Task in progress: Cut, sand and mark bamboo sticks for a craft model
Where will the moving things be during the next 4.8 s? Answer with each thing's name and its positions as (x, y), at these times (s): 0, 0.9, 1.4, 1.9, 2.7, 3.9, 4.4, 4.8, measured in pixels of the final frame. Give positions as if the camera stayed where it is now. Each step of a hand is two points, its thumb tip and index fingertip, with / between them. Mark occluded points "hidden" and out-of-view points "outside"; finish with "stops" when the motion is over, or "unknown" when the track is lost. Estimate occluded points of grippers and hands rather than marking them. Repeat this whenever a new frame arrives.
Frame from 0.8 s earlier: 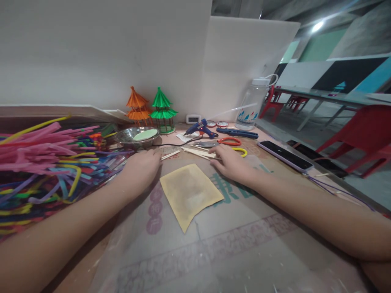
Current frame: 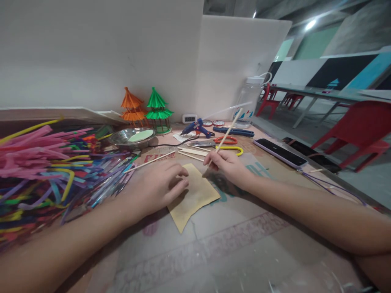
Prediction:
red and yellow scissors: (218, 145) (218, 145) (218, 145) (219, 144) (214, 161) (217, 164) stops
bamboo stick: (226, 135) (211, 150) (193, 156) (189, 145) (178, 135) (182, 144) stops
left hand: (187, 182)/(185, 180) (188, 182)/(195, 177) (187, 165)/(197, 167) (192, 146)/(194, 152) (177, 139)/(183, 146) (180, 148)/(185, 156) stops
right hand: (207, 154)/(205, 165) (199, 158)/(204, 168) (205, 152)/(203, 155) (227, 147)/(218, 135) (200, 168)/(194, 159) (199, 176)/(195, 164) (199, 178)/(195, 164) (203, 179)/(194, 162)

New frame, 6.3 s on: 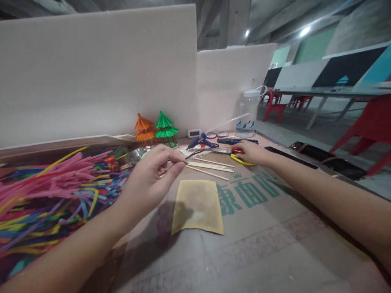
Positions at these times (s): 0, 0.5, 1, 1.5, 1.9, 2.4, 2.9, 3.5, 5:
yellow sandpaper sheet: (198, 206) (198, 206) (204, 215) (197, 214) stops
bamboo stick: (204, 162) (226, 165) (222, 158) (218, 162) (212, 165) (209, 164) (209, 165) (207, 166) (205, 168)
left hand: (182, 164)/(182, 169) (184, 156)/(181, 164) (198, 218)/(205, 207) (207, 221)/(206, 205) (205, 219)/(205, 205) stops
right hand: (234, 154)/(231, 149) (210, 168)/(198, 155) (213, 165)/(217, 174) (207, 177)/(211, 183) (206, 184)/(206, 189) (204, 184)/(205, 189) (204, 185)/(205, 190) (203, 185)/(205, 191) (202, 187)/(205, 194)

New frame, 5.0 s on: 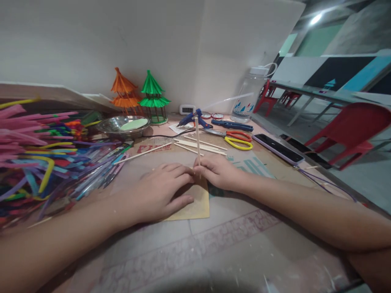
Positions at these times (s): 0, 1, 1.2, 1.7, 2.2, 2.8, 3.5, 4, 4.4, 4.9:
bamboo stick: (199, 146) (203, 145) (200, 150) (212, 135) (214, 137) (207, 140) (203, 150) (197, 148) (199, 146) (200, 150)
right hand: (193, 167)/(194, 175) (195, 166)/(194, 173) (193, 169)/(194, 178) (198, 149)/(200, 160) (204, 140)/(204, 152) (194, 162)/(198, 166) (194, 168)/(193, 175) (192, 170)/(194, 177) stops

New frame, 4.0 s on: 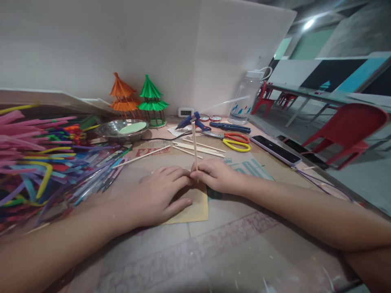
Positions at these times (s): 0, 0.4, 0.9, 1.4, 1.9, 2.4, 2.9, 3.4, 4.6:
yellow sandpaper sheet: (186, 195) (186, 195) (186, 196) (186, 196) (186, 195) (186, 195) (185, 196) (177, 196) (156, 190)
bamboo stick: (195, 151) (198, 149) (199, 152) (195, 151) (194, 147) (210, 141) (213, 139) (199, 142) hidden
left hand: (191, 201)/(193, 188) (191, 202)/(193, 188) (192, 201)/(193, 187) (191, 202)/(192, 188) (191, 201)/(193, 187) (192, 201)/(193, 188) (192, 202)/(194, 188) (154, 154)/(152, 155) (158, 181)/(156, 168)
right hand: (190, 173)/(193, 180) (191, 171)/(193, 178) (191, 173)/(193, 181) (190, 173)/(193, 180) (192, 171)/(196, 177) (203, 145)/(205, 154) (202, 146)/(202, 158) (206, 148)/(204, 142) (238, 184)/(244, 203)

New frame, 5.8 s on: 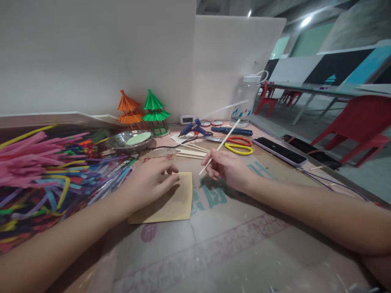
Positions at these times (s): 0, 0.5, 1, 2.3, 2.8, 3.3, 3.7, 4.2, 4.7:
yellow sandpaper sheet: (166, 198) (182, 202) (185, 204) (184, 202) (185, 200) (186, 199) (183, 201) stops
bamboo stick: (219, 147) (212, 153) (205, 152) (202, 157) (220, 141) (222, 149) (213, 151) (210, 152) (213, 152)
left hand: (178, 176)/(175, 178) (188, 185)/(188, 185) (191, 196)/(192, 188) (192, 194)/(193, 190) (189, 187)/(187, 187) (179, 201)/(195, 195) (189, 199)/(195, 189) (189, 200)/(195, 189) (189, 200)/(199, 186)
right hand: (210, 148)/(204, 165) (204, 154)/(205, 165) (195, 173)/(202, 179) (197, 178)/(197, 185) (204, 157)/(206, 167) (203, 163)/(201, 168) (200, 170)/(202, 172) (199, 168)/(201, 175) (200, 166)/(203, 173)

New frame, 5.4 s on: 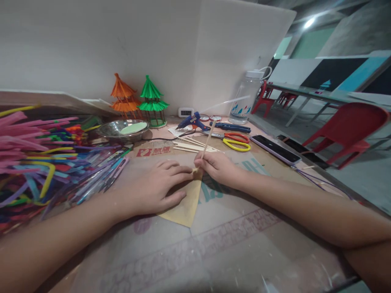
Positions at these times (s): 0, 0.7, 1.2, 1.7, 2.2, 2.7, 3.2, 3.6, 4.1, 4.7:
bamboo stick: (206, 146) (214, 141) (206, 146) (205, 146) (205, 147) (206, 144) (206, 147) (206, 145) stops

